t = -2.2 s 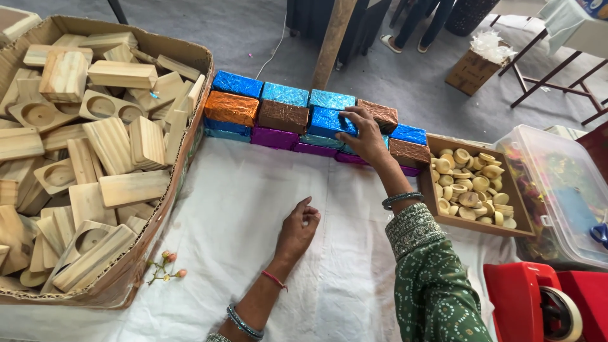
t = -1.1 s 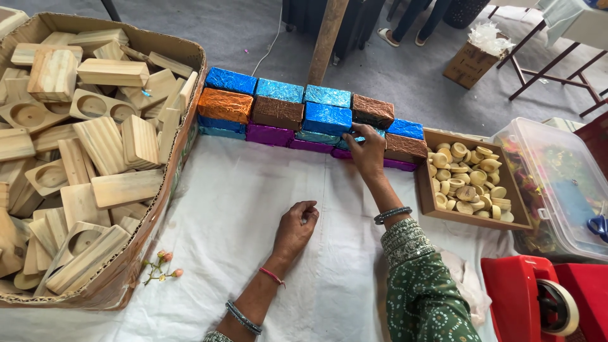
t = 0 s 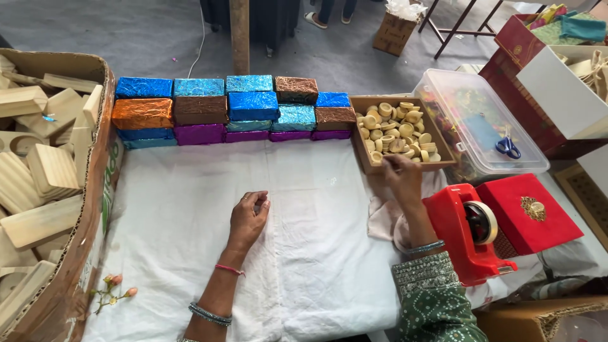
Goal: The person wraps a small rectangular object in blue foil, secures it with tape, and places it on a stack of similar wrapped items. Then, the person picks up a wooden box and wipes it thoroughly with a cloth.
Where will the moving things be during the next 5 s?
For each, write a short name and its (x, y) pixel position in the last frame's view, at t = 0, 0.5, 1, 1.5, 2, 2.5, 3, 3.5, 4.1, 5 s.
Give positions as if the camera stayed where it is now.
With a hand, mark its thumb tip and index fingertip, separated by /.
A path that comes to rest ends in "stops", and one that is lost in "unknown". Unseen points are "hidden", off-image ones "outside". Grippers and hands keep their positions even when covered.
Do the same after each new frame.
small white wiping cloth: (387, 220) (387, 220) (387, 220) (365, 229) (306, 200) (278, 195) (276, 186) (287, 192) (312, 187) (328, 179)
wooden box with swivel lid: (16, 101) (16, 101) (16, 101) (16, 101) (16, 101) outside outside outside (268, 185) (276, 180)
left hand: (268, 201)/(266, 193) (269, 203)/(267, 195) (284, 208)/(284, 201) (265, 212)/(266, 205) (229, 232)/(227, 206) (35, 127)/(2, 99) (28, 106)/(16, 86) outside (245, 151)/(252, 149) (252, 214)/(253, 184)
right hand: (382, 160)/(382, 155) (403, 139)/(417, 139) (381, 166)/(389, 156) (384, 238)/(393, 215) (333, 192)/(325, 180) (305, 204)/(302, 185) (303, 206)/(302, 187) (304, 205)/(303, 187) (325, 186)/(321, 176) (335, 181)/(326, 172)

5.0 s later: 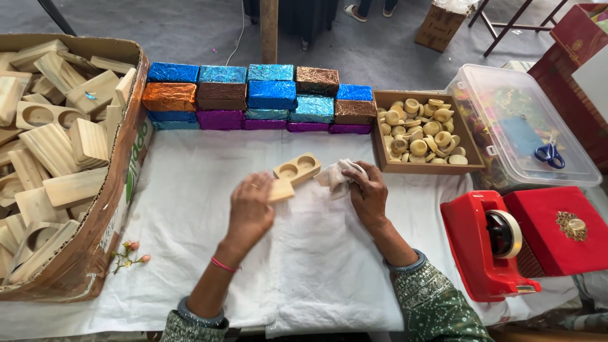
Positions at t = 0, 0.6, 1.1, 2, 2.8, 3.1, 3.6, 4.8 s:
small white wiping cloth: (338, 177) (286, 173) (300, 171) (317, 220) (308, 187) (313, 194) (303, 203) (315, 220)
wooden box with swivel lid: (294, 174) (259, 189) (277, 167) (305, 184) (296, 187) (282, 178) (291, 178) (284, 175)
left hand: (268, 205)/(272, 177) (261, 191)/(256, 175) (289, 188)/(283, 182) (294, 182)/(302, 163) (293, 176)/(310, 184) (287, 176)/(296, 168) (284, 177)/(290, 159) (273, 171)/(295, 164)
right hand: (354, 181)/(345, 171) (291, 186)/(288, 163) (294, 186)/(300, 177) (314, 197)/(309, 190) (307, 200)/(304, 193) (319, 197)/(311, 187) (299, 218)/(298, 209) (313, 210)/(306, 210)

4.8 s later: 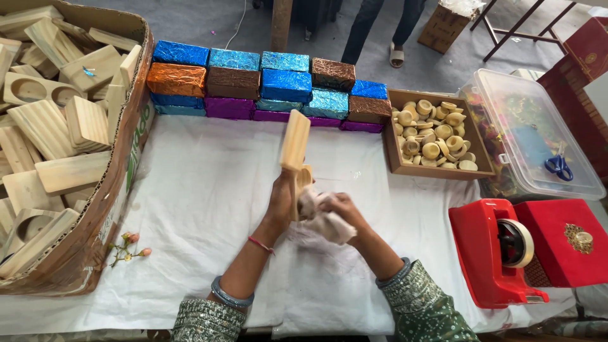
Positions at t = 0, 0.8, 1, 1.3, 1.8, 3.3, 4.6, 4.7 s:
small white wiping cloth: (324, 217) (337, 223) (342, 219) (329, 199) (326, 194) (328, 166) (351, 172) (350, 172)
wooden box with swivel lid: (298, 169) (334, 184) (333, 182) (318, 188) (319, 188) (300, 178) (324, 181) (322, 181)
left hand: (284, 164)/(305, 158) (322, 188)/(323, 164) (318, 187)/(323, 162) (311, 177)/(324, 182) (317, 176)/(327, 178) (282, 165)/(295, 162) (316, 188)/(317, 169) (313, 187)/(314, 170)
right hand: (321, 206)/(313, 206) (329, 195)/(320, 196) (339, 188)/(323, 191) (324, 205)/(323, 197) (327, 204)/(325, 192) (334, 186)/(336, 167) (359, 167)/(361, 158) (356, 168)/(360, 160)

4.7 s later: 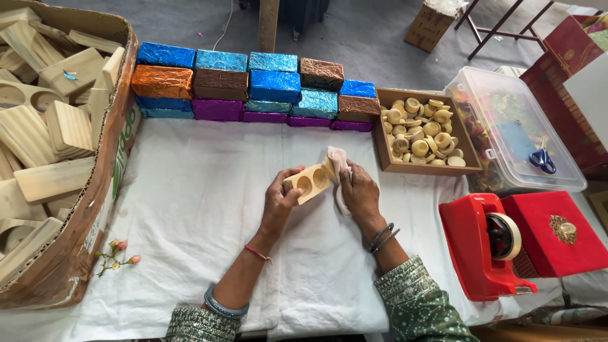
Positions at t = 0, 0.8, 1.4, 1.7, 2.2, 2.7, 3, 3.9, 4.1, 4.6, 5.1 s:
small white wiping cloth: (338, 171) (312, 183) (315, 228) (314, 231) (326, 233) (333, 174) (354, 158) (348, 177) (306, 198) (335, 229) (323, 231)
wooden box with swivel lid: (310, 181) (305, 177) (310, 172) (313, 173) (317, 176) (317, 192) (323, 197) (305, 184) (302, 182) (305, 174) (318, 176)
left hand: (301, 188)/(302, 170) (294, 176)/(304, 165) (301, 182)/(304, 156) (305, 182)/(308, 159) (308, 182)/(310, 158) (306, 182)/(318, 177) (314, 186)/(326, 180) (287, 173)/(308, 176) (285, 174)/(305, 169) (292, 176)/(304, 161) (306, 182)/(315, 167)
right hand: (344, 167)/(347, 159) (318, 193)/(314, 182) (309, 200)/(304, 187) (308, 205)/(307, 192) (316, 204)/(310, 198) (337, 175)/(341, 160) (358, 162)/(360, 152) (354, 173)/(353, 164) (308, 204)/(304, 195) (322, 206)/(310, 206) (319, 206)/(314, 191)

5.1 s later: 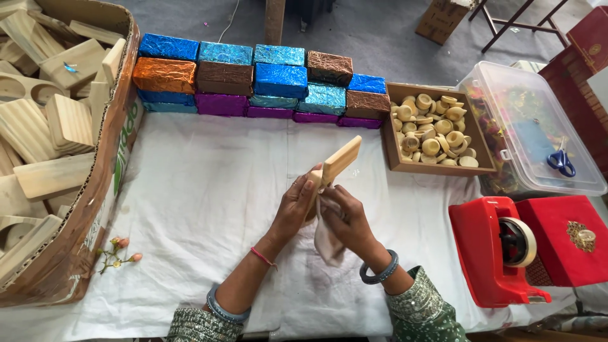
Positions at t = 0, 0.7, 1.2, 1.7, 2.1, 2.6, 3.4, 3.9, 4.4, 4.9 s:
small white wiping cloth: (328, 233) (346, 228) (349, 186) (343, 185) (363, 198) (350, 178) (354, 201) (333, 198) (326, 194) (330, 241)
wooden box with swivel lid: (323, 176) (332, 182) (327, 210) (326, 216) (324, 209) (328, 220) (317, 215) (311, 202) (313, 181) (302, 189)
left hand: (311, 181)/(320, 166) (323, 194)/(325, 166) (336, 203)/(333, 182) (333, 208)/(337, 194) (326, 198)/(332, 187) (328, 196)/(326, 196) (309, 185)/(317, 178) (299, 179)/(304, 172) (316, 189)/(316, 181) (308, 192)/(306, 188)
right hand: (324, 207)/(319, 191) (336, 194)/(324, 196) (344, 182)/(349, 168) (339, 188)/(341, 174) (371, 166)/(357, 159) (352, 174)/(354, 166) (361, 180)/(357, 172) (334, 198)/(331, 188) (317, 203)/(315, 189) (319, 215)/(314, 216)

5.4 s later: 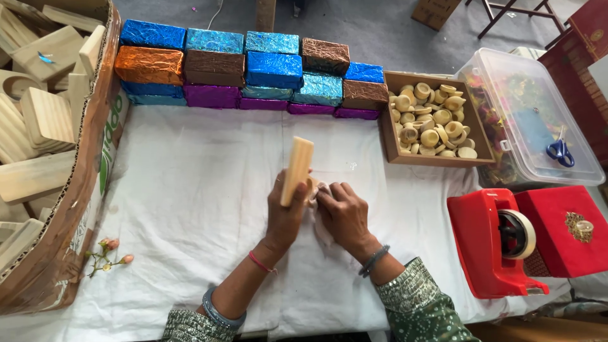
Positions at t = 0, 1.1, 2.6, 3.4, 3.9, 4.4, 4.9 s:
small white wiping cloth: (321, 211) (330, 190) (343, 193) (331, 189) (354, 176) (345, 167) (352, 180)
wooden box with swivel lid: (299, 181) (316, 189) (309, 187) (312, 175) (306, 173) (321, 179) (311, 175)
left hand: (301, 182)/(305, 171) (326, 199)/(324, 177) (289, 166)/(302, 162) (290, 175)/(299, 165) (293, 171)/(297, 161) (320, 190)/(322, 175) (308, 180)/(303, 169)
right hand: (319, 200)/(318, 196) (322, 203)/(324, 193) (336, 183)/(340, 177) (325, 190)/(338, 166) (362, 175)/(362, 158) (345, 179)/(344, 153) (355, 176)/(354, 162)

